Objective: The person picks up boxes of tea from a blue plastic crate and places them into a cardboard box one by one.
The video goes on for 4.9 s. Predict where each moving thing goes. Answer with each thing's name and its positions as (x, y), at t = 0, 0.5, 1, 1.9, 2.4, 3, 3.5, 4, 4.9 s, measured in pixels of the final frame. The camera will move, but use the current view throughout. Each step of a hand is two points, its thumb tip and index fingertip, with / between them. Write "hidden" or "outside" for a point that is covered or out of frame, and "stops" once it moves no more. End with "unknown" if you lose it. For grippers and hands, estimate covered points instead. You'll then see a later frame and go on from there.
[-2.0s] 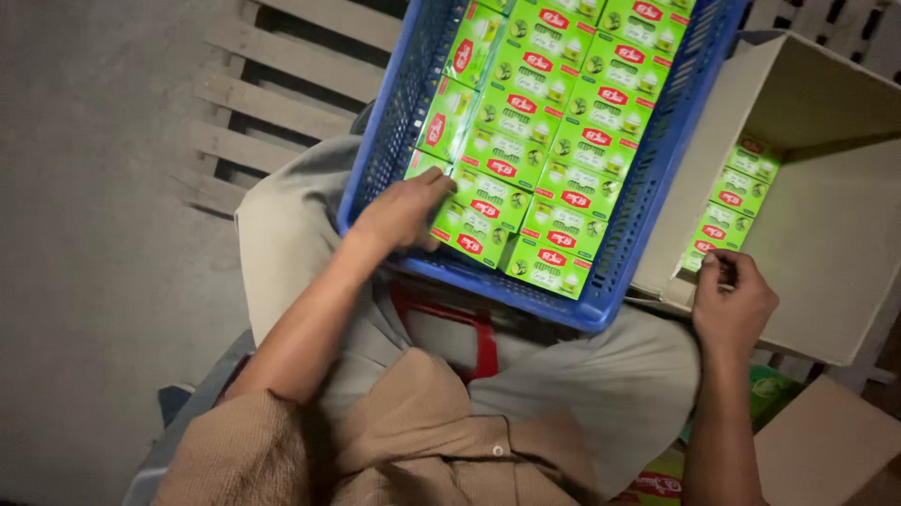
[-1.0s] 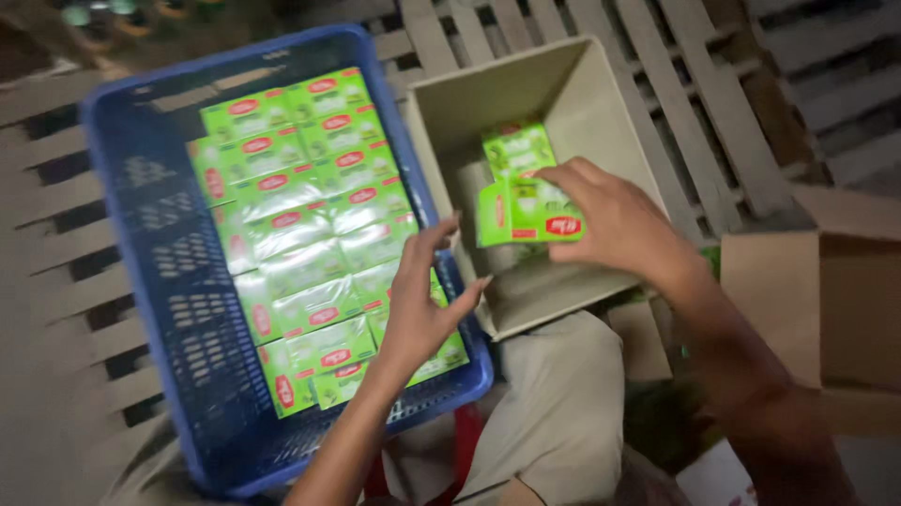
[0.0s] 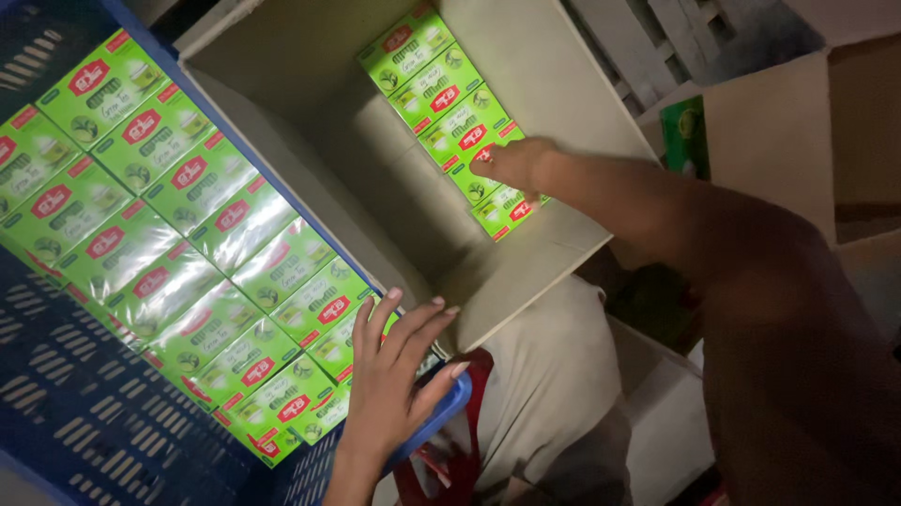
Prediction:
green tea box: (283, 401) (283, 401) (283, 401) (283, 401) (283, 401) (205, 487) outside (326, 380) (309, 133)
left hand: (459, 362)/(452, 315) (457, 362)/(450, 323) (462, 368)/(453, 323) (286, 447)/(197, 431) (236, 447)/(199, 396) (232, 487)/(160, 471) outside (363, 366)/(213, 274) (369, 302)/(278, 237)
right hand: (543, 204)/(490, 173) (503, 190)/(484, 217) (491, 196)/(466, 220) (423, 261)/(412, 242) (402, 261)/(394, 243) (401, 274)/(393, 255) (357, 331)/(322, 292) (427, 334)/(345, 233) (341, 137)/(334, 122)

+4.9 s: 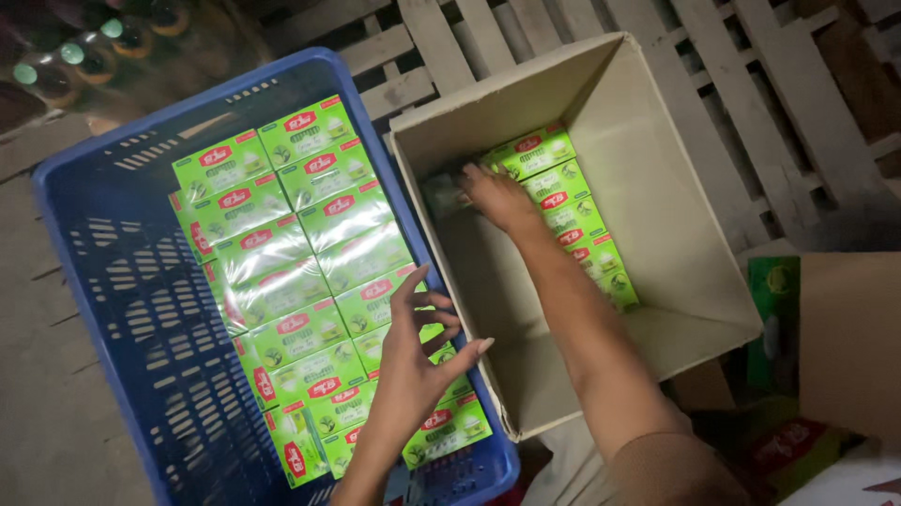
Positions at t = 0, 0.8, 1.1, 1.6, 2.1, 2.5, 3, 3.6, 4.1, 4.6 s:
green tea box: (318, 377) (318, 377) (318, 377) (318, 377) (318, 377) (304, 383) (289, 389) (518, 253) (481, 227) (467, 224)
left hand: (485, 342)/(429, 268) (479, 351)/(434, 291) (399, 467)/(399, 416) (267, 440)/(252, 407) (269, 400)/(263, 368) (283, 424)/(264, 376) (287, 441)/(212, 383) (459, 387)/(376, 313) (499, 370)/(413, 301) (496, 368)/(426, 299)
right hand: (464, 202)/(463, 189) (479, 205)/(482, 209) (475, 267)/(469, 236) (491, 310)/(484, 297) (490, 303)/(481, 291) (502, 293)/(494, 280) (480, 311)/(476, 267) (545, 298)/(541, 207) (490, 244)/(459, 195) (480, 228)/(480, 222)

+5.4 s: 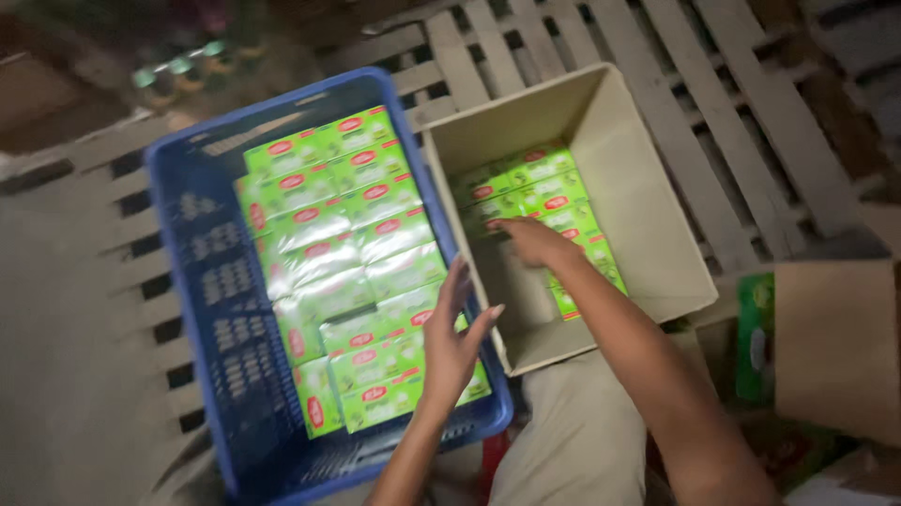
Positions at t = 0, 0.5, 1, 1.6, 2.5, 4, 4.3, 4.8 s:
green tea box: (334, 295) (334, 295) (334, 295) (325, 295) (427, 328) (508, 235) (502, 244) (497, 250)
left hand: (496, 307)/(456, 257) (364, 387)/(366, 353) (308, 327)/(292, 274) (309, 341)/(298, 281) (414, 364)/(402, 288) (517, 340)/(508, 300) stops
right hand: (510, 250)/(490, 227) (520, 276)/(522, 262) (491, 285)/(490, 275) (498, 287)/(497, 272) (454, 362)/(431, 284) (520, 263)/(507, 220) (521, 265)/(500, 224) (522, 271)/(503, 241)

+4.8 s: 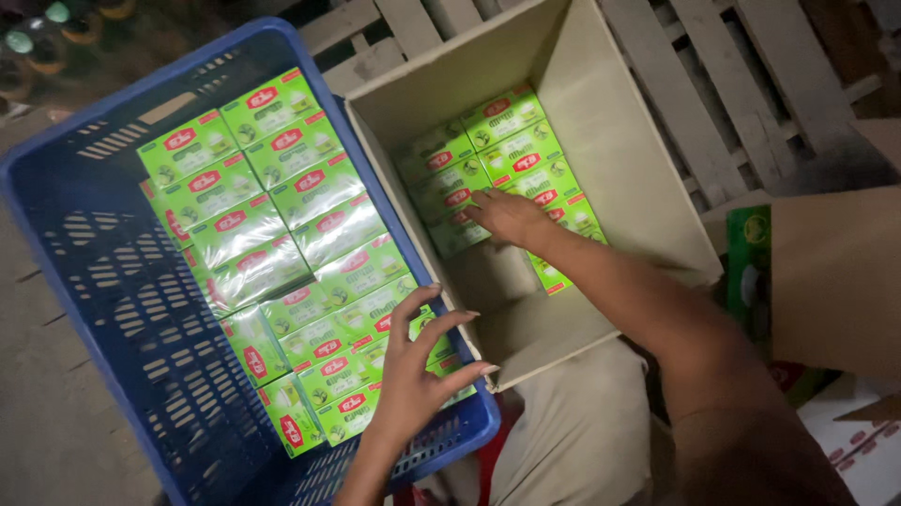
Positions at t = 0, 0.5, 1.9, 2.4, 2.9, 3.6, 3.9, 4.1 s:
green tea box: (259, 273) (259, 273) (252, 275) (195, 291) (438, 340) (479, 261) stops
left hand: (490, 364)/(471, 318) (464, 388)/(443, 319) (256, 309)/(209, 265) (206, 330)/(134, 284) (423, 384)/(385, 311) (472, 338)/(407, 277) (475, 332)/(414, 270) (473, 334)/(413, 267)
right hand: (495, 242)/(469, 212) (494, 238)/(480, 222) (468, 254)/(459, 236) (455, 249)/(452, 232) (458, 389)/(433, 292) (499, 291)/(454, 235) (506, 279)/(464, 232) (505, 277)/(459, 228)

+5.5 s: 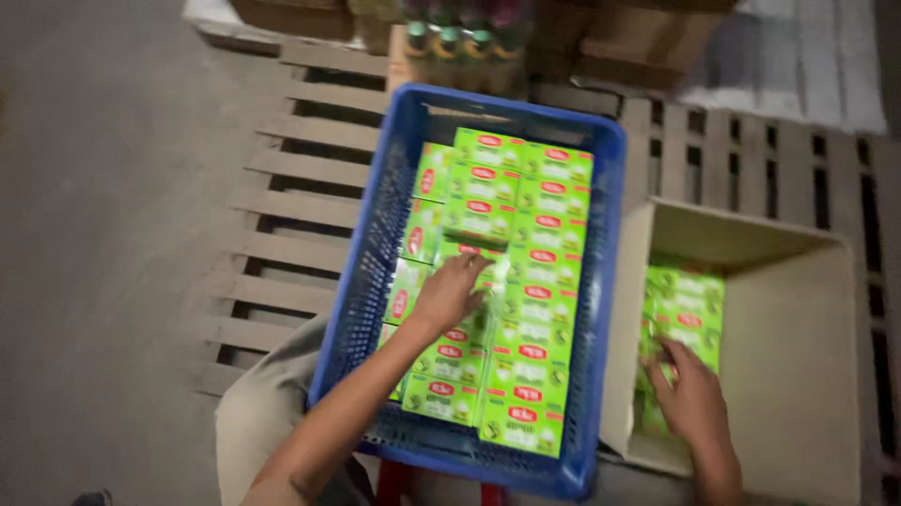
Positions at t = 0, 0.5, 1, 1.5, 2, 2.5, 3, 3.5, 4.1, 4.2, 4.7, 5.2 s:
green tea box: (476, 216) (476, 216) (479, 213) (607, 279) (713, 380) (648, 395) (615, 396) (617, 400) (611, 401) (620, 404) stops
left hand: (481, 298)/(490, 263) (443, 214)/(462, 183) (453, 235)/(460, 188) (570, 311)/(584, 237) (657, 394)/(689, 319) (672, 413)/(669, 323) (673, 414)/(660, 313) (678, 410)/(671, 319) (675, 410)/(661, 326) (673, 409)/(660, 324) (499, 244)/(510, 214) (436, 190)/(461, 152)
right hand: (648, 363)/(654, 340) (659, 382)/(652, 360) (644, 373)/(640, 365) (724, 355)/(730, 319) (700, 422)/(731, 351) (648, 431)/(644, 376) (617, 429)/(607, 362) (618, 427)/(605, 365) (612, 408)/(614, 400) (611, 403)/(617, 393) (658, 366)/(658, 343) (669, 377)/(662, 356)

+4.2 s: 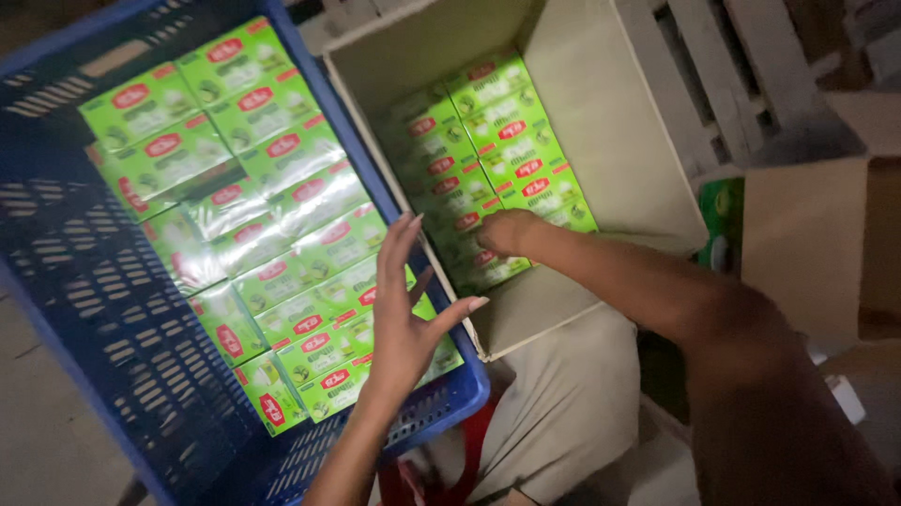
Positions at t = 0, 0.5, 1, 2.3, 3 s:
green tea box: (169, 155) (169, 155) (169, 155) (443, 282) (491, 66)
left hand: (482, 300)/(414, 218) (212, 238)/(183, 197) (138, 199)/(106, 136) (405, 341)/(391, 252) (483, 319)/(481, 262)
right hand: (494, 260)/(495, 245) (485, 223)/(477, 193) (536, 189)/(520, 174) (466, 339)/(438, 253) (523, 89)/(505, 20)

